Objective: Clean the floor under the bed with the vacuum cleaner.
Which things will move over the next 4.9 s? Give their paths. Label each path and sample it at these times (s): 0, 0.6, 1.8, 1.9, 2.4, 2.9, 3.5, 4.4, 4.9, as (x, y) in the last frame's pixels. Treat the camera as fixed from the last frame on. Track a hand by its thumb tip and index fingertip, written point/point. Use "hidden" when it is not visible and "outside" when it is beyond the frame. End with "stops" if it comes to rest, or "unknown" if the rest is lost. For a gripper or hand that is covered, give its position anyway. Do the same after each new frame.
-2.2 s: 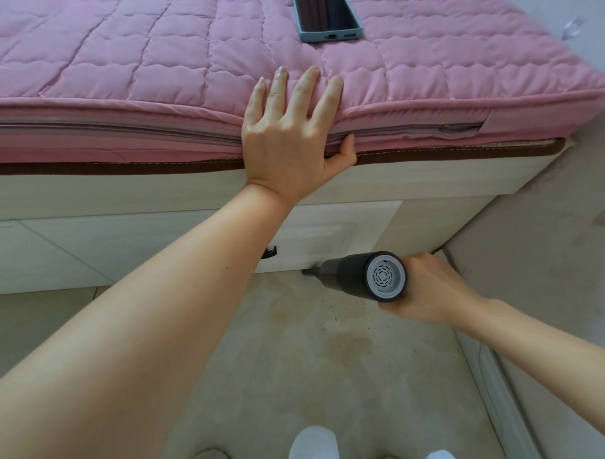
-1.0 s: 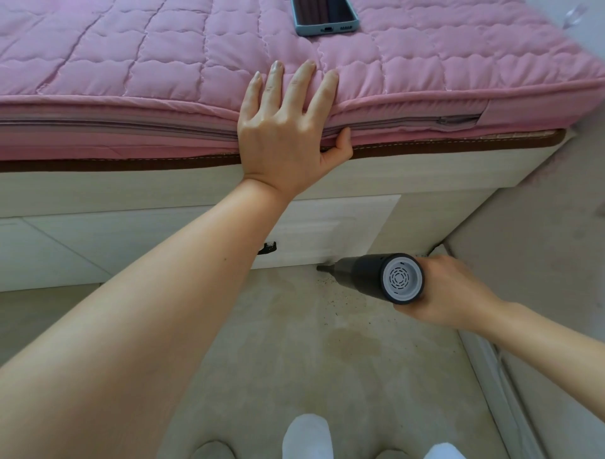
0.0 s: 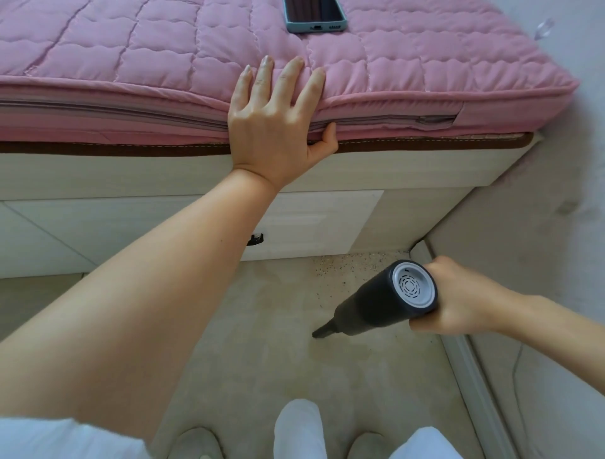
black handheld vacuum cleaner: (380, 301) (395, 311) (366, 259) (365, 259) (383, 258) (408, 283) (408, 289) (427, 314) (425, 284)
left hand: (324, 112)/(308, 68) (325, 110)/(308, 68) (325, 110)/(308, 68) (325, 111)/(308, 69) (326, 110)/(310, 68) (324, 113)/(310, 68) (324, 114)/(309, 68) (402, 118)/(388, 59) (398, 116)/(383, 64)
right hand: (419, 321)/(419, 303) (441, 328)/(444, 307) (386, 279)/(397, 266) (382, 280)/(390, 263) (405, 280)/(416, 267) (442, 304)/(458, 288) (441, 311)/(456, 296) (474, 334)/(481, 313) (461, 310)/(471, 295)

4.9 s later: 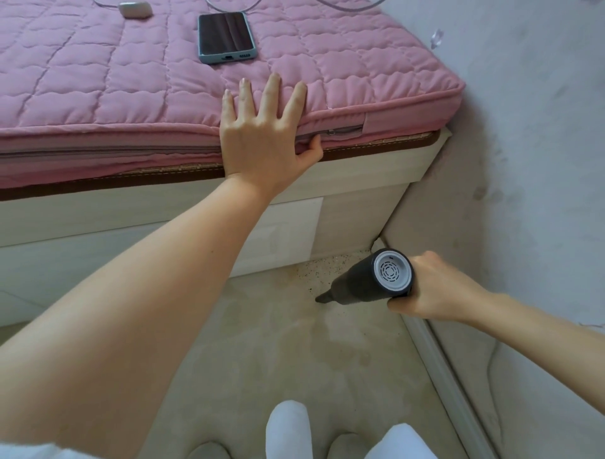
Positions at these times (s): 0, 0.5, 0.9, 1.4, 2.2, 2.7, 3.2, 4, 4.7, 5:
black handheld vacuum cleaner: (367, 280) (371, 291) (350, 270) (340, 274) (347, 266) (355, 262) (378, 258) (413, 255) (415, 263) (408, 261)
right hand: (400, 300)/(407, 285) (404, 310)/(416, 291) (378, 291)/(393, 280) (364, 296)/(371, 280) (366, 292)/(376, 285) (358, 291)/(364, 287) (380, 286)/(384, 279) (410, 277)/(420, 283) (414, 287)/(424, 298) (406, 284)/(417, 293)

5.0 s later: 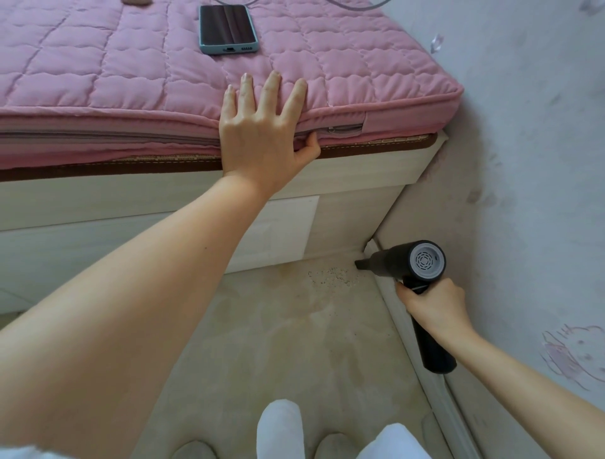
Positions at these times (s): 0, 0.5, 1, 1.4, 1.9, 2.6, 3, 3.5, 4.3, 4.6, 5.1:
black handheld vacuum cleaner: (402, 262) (384, 263) (363, 265) (348, 273) (374, 274) (416, 273) (418, 282) (388, 285) (346, 295) (377, 297) (390, 315)
left hand: (310, 127)/(295, 82) (309, 128)/(294, 83) (308, 128)/(295, 83) (308, 128)/(295, 82) (308, 129)/(293, 83) (308, 128)/(292, 85) (306, 130)/(292, 88) (302, 134)/(289, 92) (304, 139)/(289, 95) (305, 142)/(289, 95) (304, 148)/(287, 99)
right hand: (399, 285)/(410, 294) (383, 285)/(392, 290) (365, 291)/(372, 295) (353, 298)/(361, 298) (380, 301)/(393, 308) (416, 297)/(425, 307) (424, 308)/(439, 322) (395, 312)/(409, 322) (356, 321)/(367, 324) (385, 325)/(401, 333) (401, 346)/(415, 350)

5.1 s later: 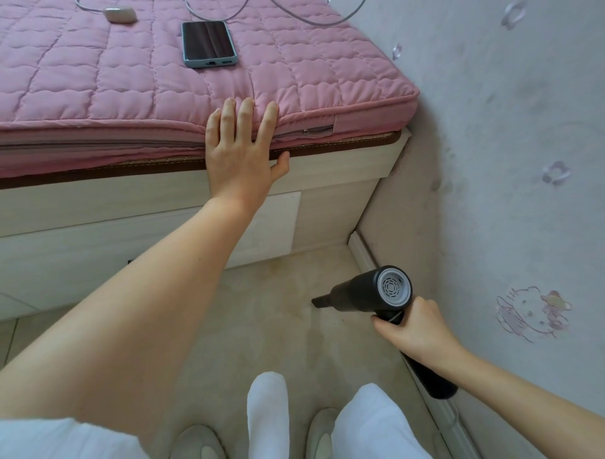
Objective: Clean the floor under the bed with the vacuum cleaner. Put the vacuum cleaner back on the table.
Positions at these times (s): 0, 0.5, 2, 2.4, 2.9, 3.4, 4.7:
black handheld vacuum cleaner: (367, 292) (384, 292) (379, 303) (353, 284) (346, 268) (340, 287) outside
left hand: (282, 148)/(265, 105) (284, 150)/(266, 104) (283, 152)/(266, 104) (283, 151)/(266, 103) (283, 151)/(265, 104) (276, 158)/(264, 103) (96, 1)/outside
right hand: (378, 318)/(389, 321) (399, 319)/(416, 324) (396, 333)/(411, 334) (366, 311)/(380, 312) (357, 295)/(368, 297) (359, 316)/(372, 315) outside/(214, 3)

